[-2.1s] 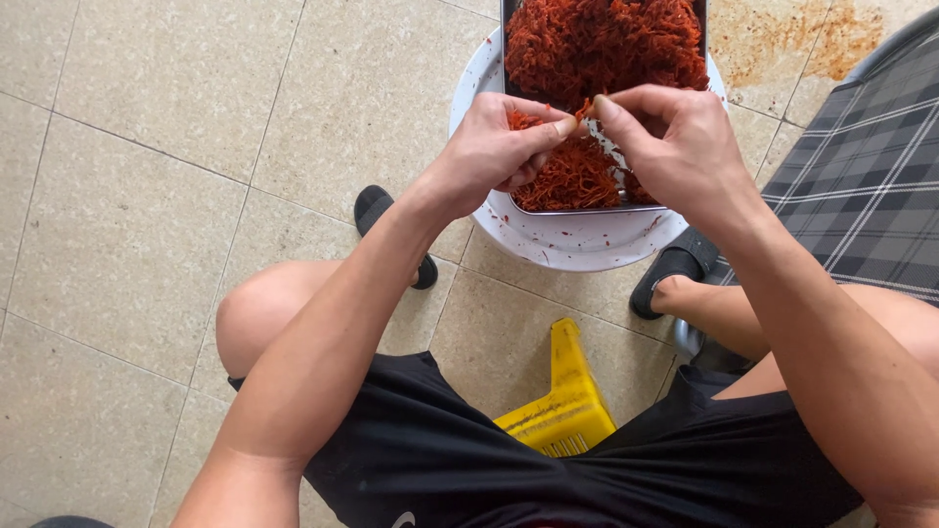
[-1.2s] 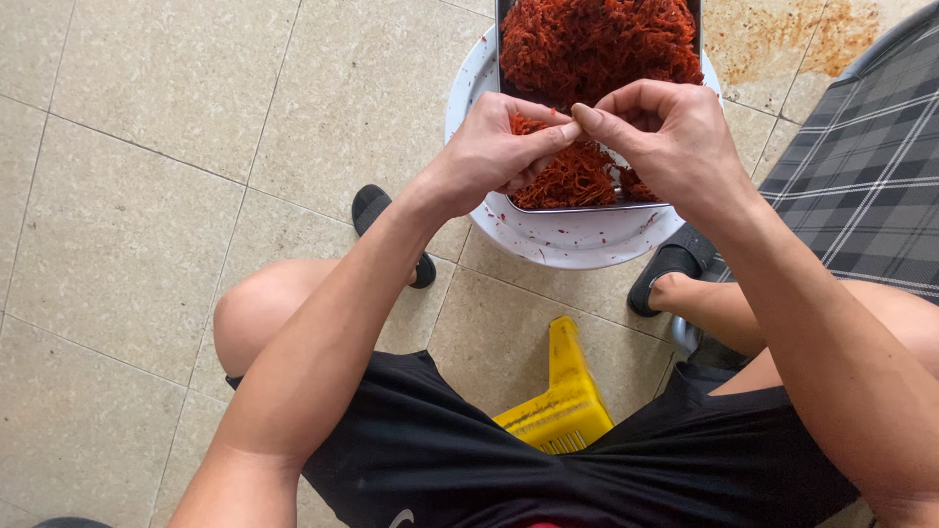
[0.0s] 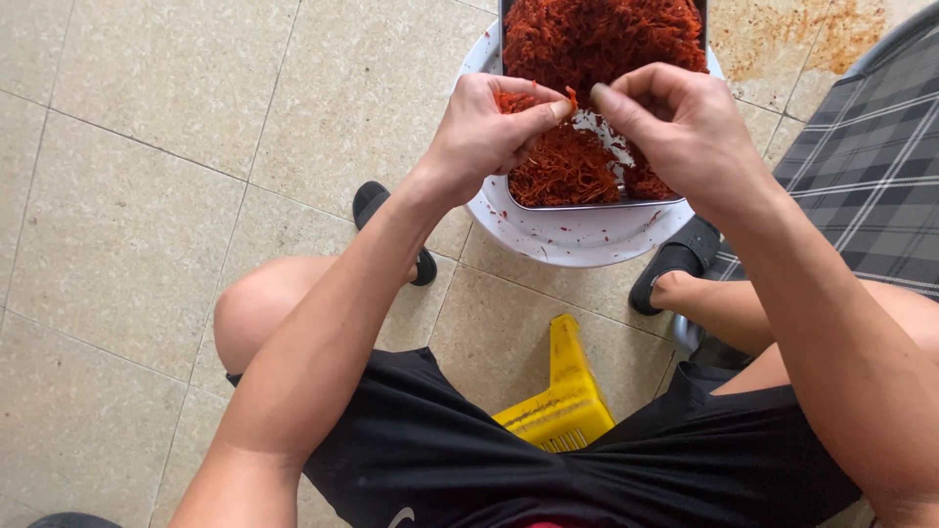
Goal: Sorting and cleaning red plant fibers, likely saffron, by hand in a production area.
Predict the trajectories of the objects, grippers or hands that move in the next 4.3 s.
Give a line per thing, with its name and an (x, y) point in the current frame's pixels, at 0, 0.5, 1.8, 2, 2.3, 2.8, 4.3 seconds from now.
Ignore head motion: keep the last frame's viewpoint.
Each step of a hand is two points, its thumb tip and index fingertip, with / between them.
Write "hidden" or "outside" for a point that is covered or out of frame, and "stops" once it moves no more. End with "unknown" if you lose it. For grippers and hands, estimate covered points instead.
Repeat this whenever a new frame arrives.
handful of red plant fibers: (522, 109) (531, 118) (528, 116) (531, 118) (527, 114) (531, 118) (533, 149)
left hand: (562, 108)/(566, 107) (576, 124)/(577, 125) (570, 117)/(574, 120) (574, 122)/(578, 128) (572, 118)/(575, 121) (572, 119)/(575, 115) (544, 67)/(573, 128)
right hand: (603, 102)/(601, 106) (588, 110)/(588, 118) (584, 110)/(592, 114) (589, 106)/(595, 110) (587, 107)/(591, 110) (581, 109)/(587, 112) (564, 127)/(559, 115)

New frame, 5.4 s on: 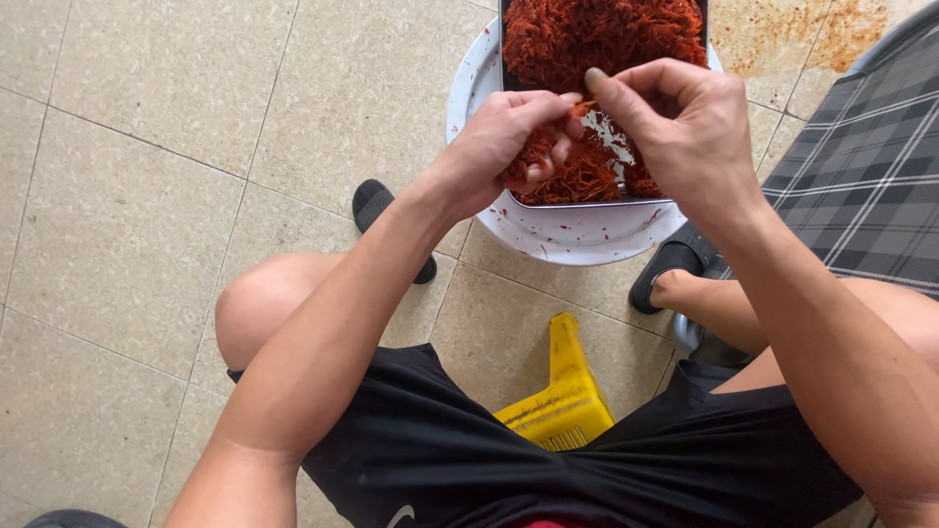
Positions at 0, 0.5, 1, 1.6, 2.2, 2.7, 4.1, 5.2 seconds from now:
handful of red plant fibers: (536, 148) (540, 124) (543, 117) (534, 146) (536, 148) (542, 122) stops
left hand: (566, 94)/(576, 131) (578, 106)/(581, 134) (582, 103)/(581, 126) (565, 92)/(554, 142) (565, 84)/(569, 144) (582, 114)/(592, 124) (582, 115)/(598, 121) (579, 124)/(593, 121)
right hand: (598, 90)/(603, 95) (607, 89)/(604, 97) (596, 96)/(587, 111) (604, 116)/(608, 110) (590, 104)/(592, 99) (599, 97)/(600, 97) (616, 84)/(605, 97) (611, 87)/(608, 90)

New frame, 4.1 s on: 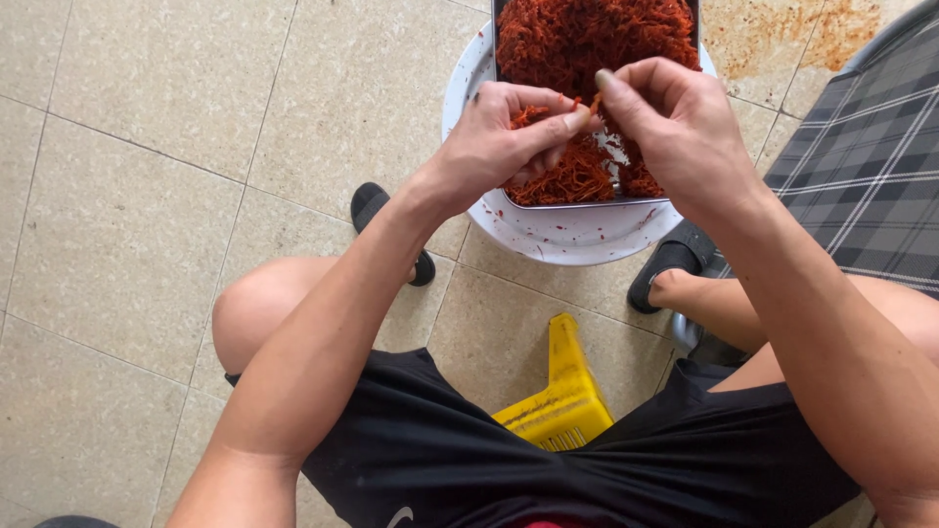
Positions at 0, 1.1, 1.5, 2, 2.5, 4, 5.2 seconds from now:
left hand: (575, 116)/(591, 121) (573, 125)/(587, 121) (576, 119)/(589, 112) (573, 121)/(583, 121) (574, 122)/(580, 128) (564, 113)/(572, 114) (568, 116)/(578, 118)
right hand: (608, 84)/(598, 98) (604, 88)/(601, 90) (596, 95)/(596, 97) (589, 105)/(591, 105) stops

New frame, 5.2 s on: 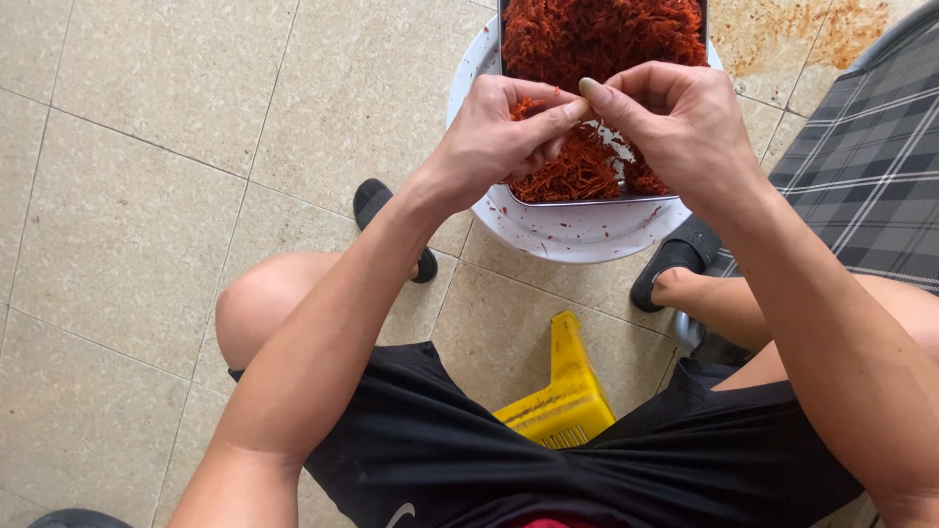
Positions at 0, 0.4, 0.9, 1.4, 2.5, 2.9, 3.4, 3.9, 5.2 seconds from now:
handful of red plant fibers: (528, 111) (523, 107) (524, 117) (524, 117) (535, 141) (532, 140) (501, 107) (490, 104) (527, 120)
left hand: (576, 111)/(585, 113) (569, 108)/(577, 109) (557, 119)/(557, 130) (568, 113)/(561, 144) (544, 59)/(586, 99) (536, 59)/(579, 107) (485, 35)/(547, 70) (471, 34)/(535, 66) (568, 120)/(576, 122)
right hand: (594, 97)/(594, 101) (593, 99)/(587, 107) (607, 124)/(606, 105) (602, 136)/(592, 112) (561, 122)/(574, 108) (579, 108)/(595, 109) (528, 221)/(505, 204) (526, 221)/(525, 217) (590, 111)/(595, 101)

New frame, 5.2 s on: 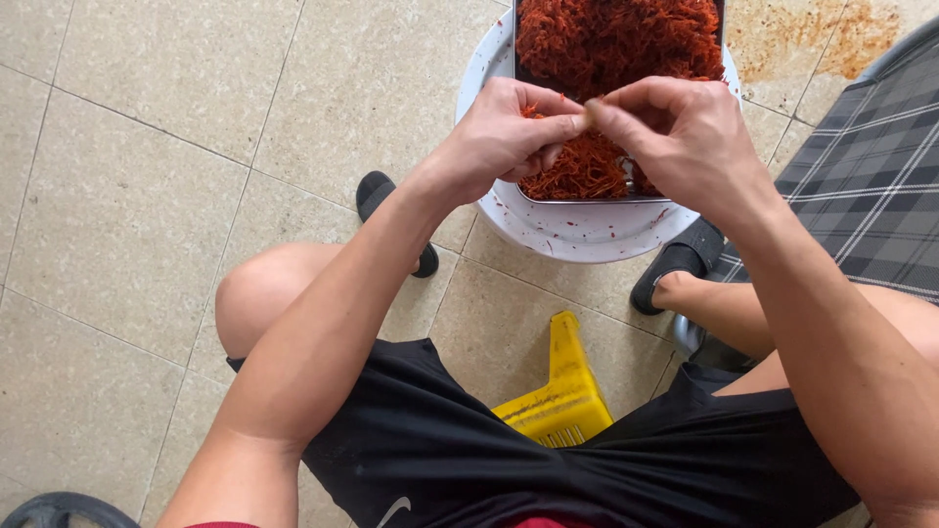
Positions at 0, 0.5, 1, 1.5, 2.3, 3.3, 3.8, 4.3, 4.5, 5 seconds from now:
handful of red plant fibers: (538, 117) (537, 122) (540, 122) (542, 122) (532, 116) (537, 108) (538, 104) (542, 109) (545, 109) (525, 90)
left hand: (579, 120)/(587, 122) (583, 131)/(589, 135) (587, 129)/(592, 136) (587, 125)/(591, 126) (576, 124)/(562, 133) (585, 96)/(592, 110) (589, 103)/(602, 99) (596, 110)/(606, 105) (596, 111)/(604, 105) (570, 87)/(574, 79)
right hand: (602, 111)/(607, 102) (610, 104)/(615, 107) (604, 102)/(611, 110) (596, 114)/(612, 118) (597, 144)/(614, 128) (624, 83)/(634, 87) (628, 73)/(611, 91) (612, 96)/(608, 103) (609, 98)/(609, 108) (649, 67)/(637, 79)

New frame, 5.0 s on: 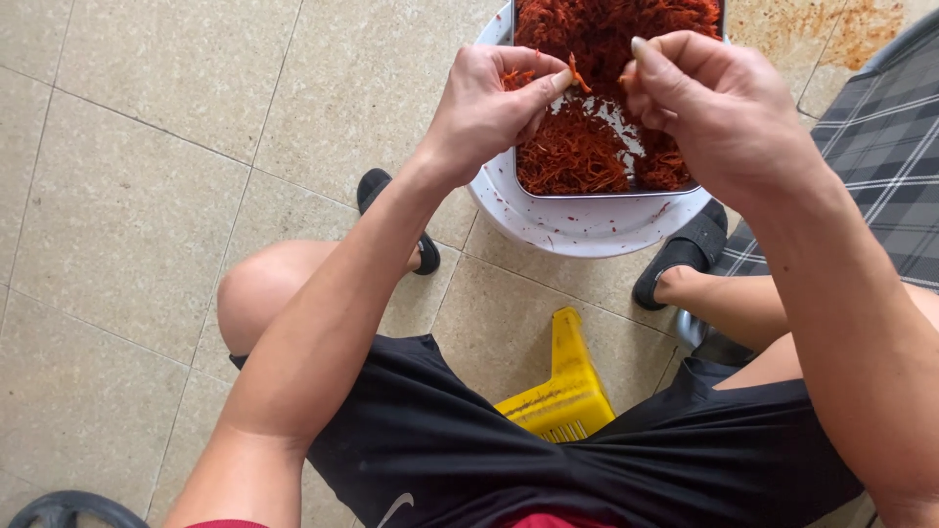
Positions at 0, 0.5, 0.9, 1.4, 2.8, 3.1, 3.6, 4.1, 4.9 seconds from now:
handful of red plant fibers: (519, 84) (534, 100) (526, 90) (530, 97) (538, 97) (531, 88) (525, 96) (525, 129) (541, 119)
left hand: (565, 79)/(569, 72) (585, 106)/(590, 105) (574, 92)/(578, 88) (580, 101)/(585, 101) (585, 101)/(585, 107) (570, 89)/(573, 91) (570, 103)/(566, 103) (558, 70)/(568, 113) (567, 54)/(592, 97)
right hand: (644, 56)/(632, 70) (601, 92)/(599, 94) (617, 75)/(608, 90) (599, 93)/(600, 88) (595, 90)/(597, 97) (624, 65)/(613, 94) (604, 96)/(597, 89) (599, 110)/(598, 94) (604, 83)/(608, 91)

